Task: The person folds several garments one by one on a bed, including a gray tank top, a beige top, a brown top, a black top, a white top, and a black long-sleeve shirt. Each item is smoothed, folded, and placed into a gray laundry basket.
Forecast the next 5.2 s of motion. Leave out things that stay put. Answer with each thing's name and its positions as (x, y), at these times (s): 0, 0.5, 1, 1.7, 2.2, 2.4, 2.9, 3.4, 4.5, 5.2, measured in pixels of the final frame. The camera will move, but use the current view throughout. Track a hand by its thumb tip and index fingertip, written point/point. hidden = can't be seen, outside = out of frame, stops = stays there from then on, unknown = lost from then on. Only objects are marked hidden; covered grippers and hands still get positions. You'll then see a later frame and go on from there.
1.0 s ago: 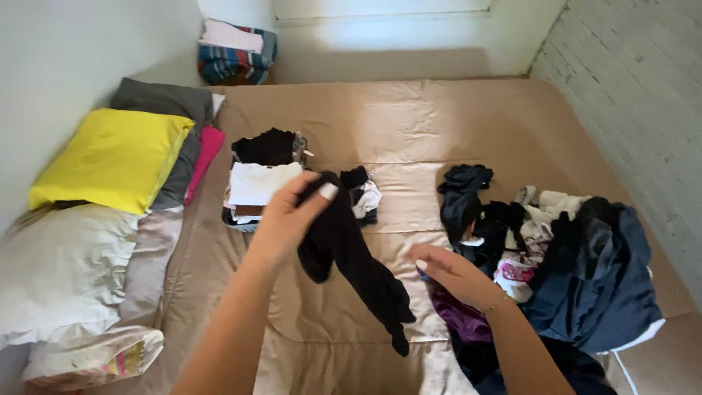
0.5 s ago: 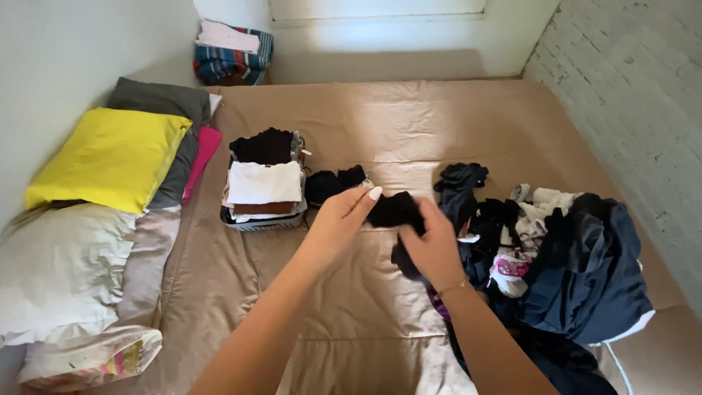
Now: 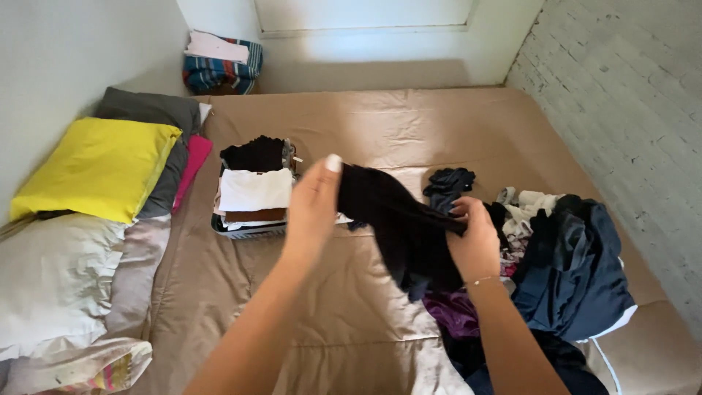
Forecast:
black top: (404, 228) (381, 259) (384, 280) (368, 249) (333, 213) (329, 241) (339, 304) (342, 291) (342, 287) (330, 291)
left hand: (328, 167)/(343, 170) (342, 196)/(325, 156) (368, 227)/(378, 218) (260, 237)/(256, 229) (234, 249)/(245, 232) (236, 307)/(250, 281) (241, 368)/(248, 357) (258, 323)/(252, 317) (284, 243)/(272, 249) (266, 305)/(257, 293)
right hand: (451, 231)/(454, 208) (438, 223)/(432, 204) (440, 265)/(447, 253) (464, 264)/(456, 247) (465, 254)/(443, 232) (450, 297)/(429, 280) (427, 360)/(412, 352) (432, 324)/(427, 313) (400, 252)/(399, 243) (399, 287)/(395, 278)

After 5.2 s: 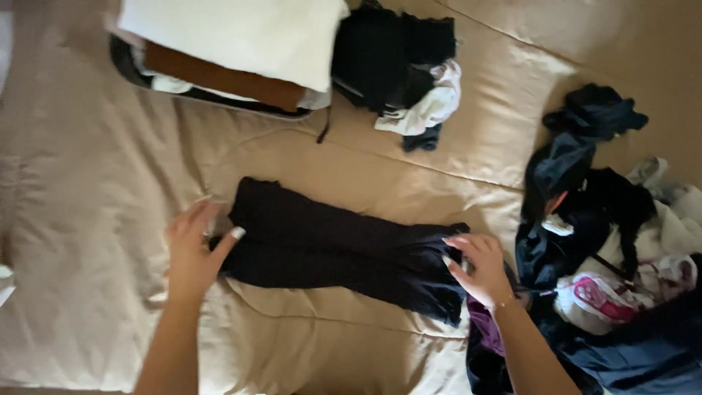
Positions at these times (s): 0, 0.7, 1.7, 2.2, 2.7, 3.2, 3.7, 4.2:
black top: (346, 250) (329, 271) (447, 282) (451, 287) (232, 136) outside outside outside
left hand: (232, 235)/(219, 212) (274, 270)/(258, 252) (457, 309)/(453, 271) (416, 275)/(397, 235) (246, 115)/(216, 35) outside outside (228, 104)/(237, 102)
right hand: (443, 260)/(442, 244) (298, 212)/(290, 196) (466, 344)/(461, 324) (423, 275)/(440, 266) (318, 113)/(355, 78) (277, 46)/(288, 9) (319, 144)/(339, 127) (356, 345)/(350, 325)

